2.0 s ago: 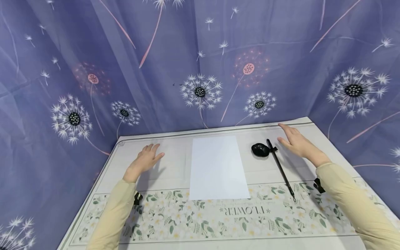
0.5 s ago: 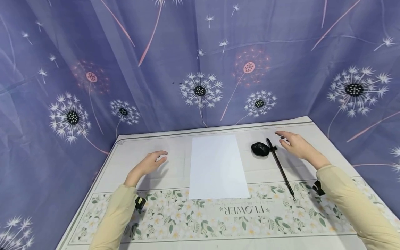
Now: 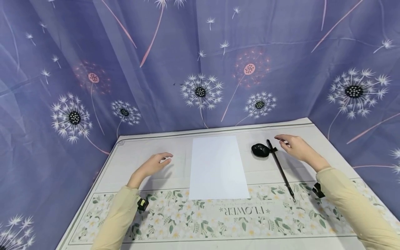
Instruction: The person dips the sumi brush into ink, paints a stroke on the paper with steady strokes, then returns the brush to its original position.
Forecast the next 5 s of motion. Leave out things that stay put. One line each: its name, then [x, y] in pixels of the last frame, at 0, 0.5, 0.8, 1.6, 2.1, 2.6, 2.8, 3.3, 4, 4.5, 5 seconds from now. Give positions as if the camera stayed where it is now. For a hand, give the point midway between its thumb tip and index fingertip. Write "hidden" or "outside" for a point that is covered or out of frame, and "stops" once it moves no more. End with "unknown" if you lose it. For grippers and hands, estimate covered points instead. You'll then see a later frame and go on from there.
left hand: [174, 158] [176, 159] [178, 161] [183, 165] [185, 166] [188, 168] [189, 168] [190, 169] [193, 171] [193, 175] [194, 177]
right hand: [279, 139] [280, 142] [280, 143] [280, 147] [279, 150] [280, 155] [280, 156] [280, 158] [281, 161] stops

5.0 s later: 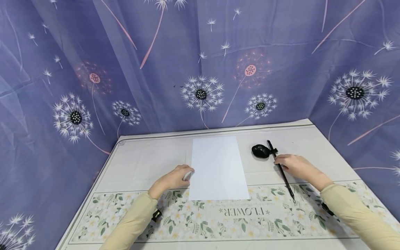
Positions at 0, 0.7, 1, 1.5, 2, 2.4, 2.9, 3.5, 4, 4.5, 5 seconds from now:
dark calligraphy brush: [281, 169] [280, 168] [280, 168] [280, 169] [279, 169] [278, 169] [276, 169] [276, 169] [275, 168] [275, 166] [274, 164]

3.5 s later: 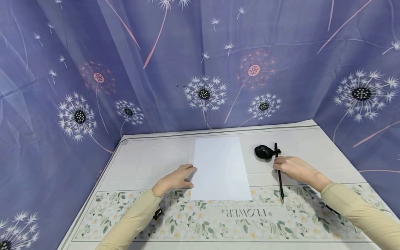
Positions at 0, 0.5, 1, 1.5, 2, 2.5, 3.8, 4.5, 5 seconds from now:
dark calligraphy brush: [279, 170] [278, 169] [278, 167] [277, 165] [275, 158] [274, 153] [273, 145] [273, 141] [273, 140]
right hand: [280, 167] [280, 166] [281, 165] [279, 162] [277, 156] [276, 152] [273, 144] [273, 142] [273, 141]

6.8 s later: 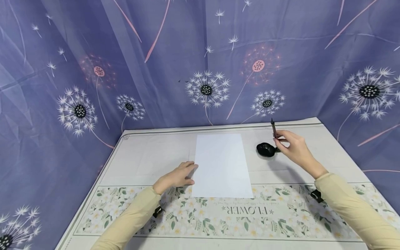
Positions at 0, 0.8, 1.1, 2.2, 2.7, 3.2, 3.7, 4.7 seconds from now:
right hand: [277, 137] [275, 137] [275, 140] [270, 141] [270, 141] [271, 140] [275, 135] [277, 136]

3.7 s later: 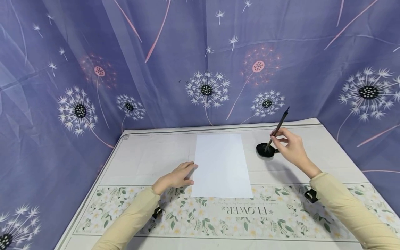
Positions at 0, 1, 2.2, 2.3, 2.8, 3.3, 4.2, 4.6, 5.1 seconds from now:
dark calligraphy brush: [276, 131] [276, 133] [280, 129] [280, 129] [281, 127] [282, 125] [281, 123] [278, 122] [276, 121]
right hand: [275, 136] [277, 136] [279, 131] [279, 131] [279, 130] [280, 128] [279, 126] [276, 123] [275, 123]

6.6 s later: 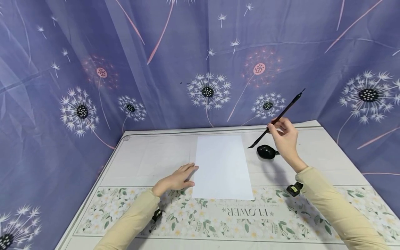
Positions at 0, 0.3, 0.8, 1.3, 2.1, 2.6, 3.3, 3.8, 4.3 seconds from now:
dark calligraphy brush: [275, 121] [275, 121] [273, 122] [270, 122] [263, 124] [258, 123] [255, 123] [253, 124] [251, 124]
right hand: [274, 123] [274, 123] [270, 123] [268, 124] [261, 126] [256, 125] [253, 125] [252, 125] [250, 125]

